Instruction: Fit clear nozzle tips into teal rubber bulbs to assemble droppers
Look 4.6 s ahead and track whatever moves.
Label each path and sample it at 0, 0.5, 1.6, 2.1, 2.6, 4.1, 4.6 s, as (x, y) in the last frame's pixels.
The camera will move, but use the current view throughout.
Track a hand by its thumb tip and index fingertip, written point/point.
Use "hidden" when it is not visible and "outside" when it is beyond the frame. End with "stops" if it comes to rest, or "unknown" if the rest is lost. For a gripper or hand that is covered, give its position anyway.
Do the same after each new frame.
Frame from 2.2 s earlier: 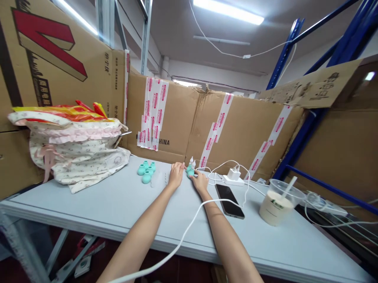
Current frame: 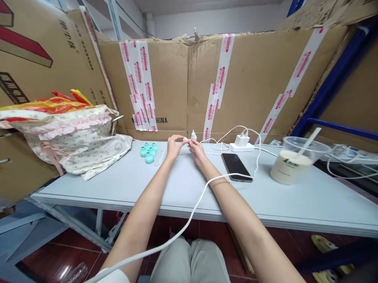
small clear plastic collar: (185, 140) (151, 124) (145, 133) (169, 140) (200, 136) (197, 146) (199, 148)
left hand: (186, 139)/(185, 138) (154, 124)/(150, 120) (148, 135)/(146, 131) (172, 142)/(171, 136) (200, 138)/(199, 134) (198, 147)/(199, 147) (200, 149)/(202, 149)
right hand: (189, 140)/(188, 140) (183, 148)/(181, 147) (167, 150)/(166, 150) (176, 138)/(177, 138) (202, 136)/(202, 136) (201, 147)/(197, 144) (202, 148)/(198, 146)

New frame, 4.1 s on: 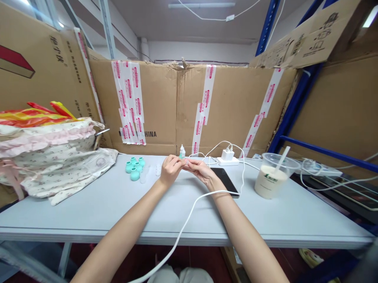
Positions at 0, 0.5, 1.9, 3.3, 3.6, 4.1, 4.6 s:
small clear plastic collar: (185, 162) (187, 164) (190, 161) (187, 175) stops
left hand: (185, 163)/(186, 163) (187, 165)/(189, 165) (186, 160)/(190, 160) (127, 157)/(133, 158) (138, 156)/(141, 157) (138, 156)/(140, 152) (134, 155)/(137, 150)
right hand: (188, 164)/(185, 160) (189, 165)/(185, 162) (191, 160)/(190, 158) (144, 182)/(141, 174) (143, 166)/(146, 164) (149, 165)/(151, 164) (149, 170)/(150, 172)

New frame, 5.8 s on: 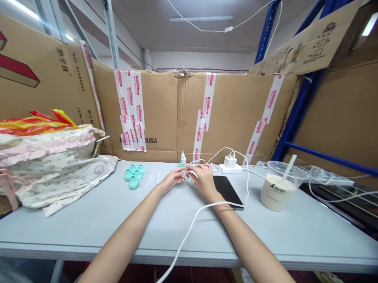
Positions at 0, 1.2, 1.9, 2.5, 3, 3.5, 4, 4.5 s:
small clear plastic collar: hidden hidden (191, 182) (193, 169) (191, 167) (189, 169) (191, 173) (190, 170)
left hand: (186, 173)/(189, 169) (187, 171)/(191, 168) (183, 166)/(188, 165) (181, 166)/(187, 164) (184, 169)/(188, 167) (187, 170)/(191, 169) (191, 174)/(191, 178) (189, 173)/(190, 173)
right hand: (189, 172)/(186, 168) (189, 171)/(185, 170) (191, 185)/(189, 183) (191, 169)/(191, 167) stops

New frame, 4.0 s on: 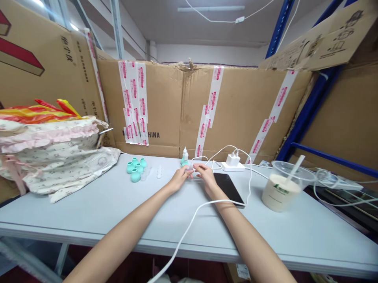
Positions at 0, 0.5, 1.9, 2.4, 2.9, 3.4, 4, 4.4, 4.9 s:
teal rubber bulb: (135, 176) (135, 176) (135, 176) (135, 177) (139, 163) (185, 170) (187, 181) (187, 176) (186, 173)
small clear plastic collar: (193, 169) (193, 166) (195, 169) (189, 169) (190, 166) (191, 171) (191, 180) (192, 176) (191, 173)
clear nozzle tip: (190, 171) (189, 167) (197, 168) (190, 167) (192, 165) (194, 170) (194, 179) (195, 175) (195, 171)
left hand: (192, 170)/(192, 173) (190, 168)/(191, 169) (192, 179)/(195, 170) (139, 171)/(134, 163) (148, 162)/(150, 155) (191, 173)/(190, 163) (192, 184)/(195, 178) (192, 179)/(190, 175) (194, 177)/(192, 173)
right hand: (193, 164)/(194, 166) (193, 166)/(192, 165) (188, 178)/(189, 167) (191, 170)/(188, 170) (192, 168)/(189, 168) (194, 169)/(193, 169) (193, 180)/(194, 182) (194, 177)/(194, 177) (192, 172)/(191, 168)

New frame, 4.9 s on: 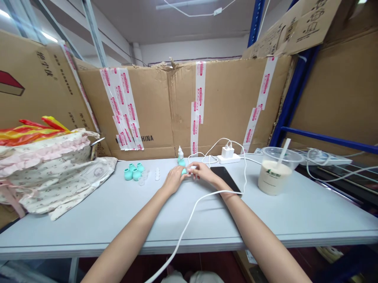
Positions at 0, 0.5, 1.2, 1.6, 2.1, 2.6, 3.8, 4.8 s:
small clear plastic collar: (188, 171) (187, 159) (186, 161) (186, 162) (183, 163) (183, 162) (183, 162) hidden
clear nozzle tip: (192, 168) (186, 154) (185, 157) (187, 157) (184, 158) (184, 157) (184, 157) hidden
small clear plastic collar: hidden hidden hidden hidden hidden hidden (138, 160) (153, 166)
left hand: (191, 174)/(188, 170) (178, 161)/(180, 154) (158, 154)/(164, 154) (165, 156)/(171, 158) (143, 154)/(151, 155) (131, 163)/(136, 164) (139, 161)/(139, 159) (156, 168)/(154, 165)
right hand: (188, 170)/(187, 166) (185, 167)/(185, 165) (184, 170)/(186, 166) (183, 171)/(186, 163) (180, 169)/(182, 164) (156, 176)/(156, 175) (154, 168)/(154, 167) (159, 162)/(160, 160)

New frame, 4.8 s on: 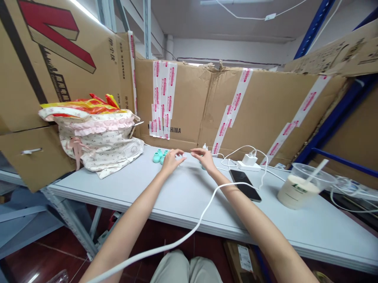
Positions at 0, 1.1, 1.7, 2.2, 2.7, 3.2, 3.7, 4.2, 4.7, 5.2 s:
small clear plastic collar: (184, 156) (207, 160) (207, 161) (207, 164) (210, 164) (210, 166) (212, 161) (213, 162) (216, 161) (218, 170)
left hand: (186, 158)/(185, 155) (209, 162)/(206, 160) (209, 164)/(205, 161) (209, 165)/(208, 164) (209, 164)/(209, 165) (210, 165)/(210, 165) (212, 162)/(212, 159) (212, 162)/(211, 162) (205, 158)/(205, 155) (184, 155)/(181, 149)
right hand: (191, 153)/(191, 152) (212, 160)/(210, 160) (210, 162)/(209, 162) (211, 165)/(207, 161) (212, 166)/(209, 162) (212, 166)/(209, 162) (215, 161)/(211, 159) (215, 162)/(212, 161) (217, 161)/(217, 160) (218, 173)/(218, 168)

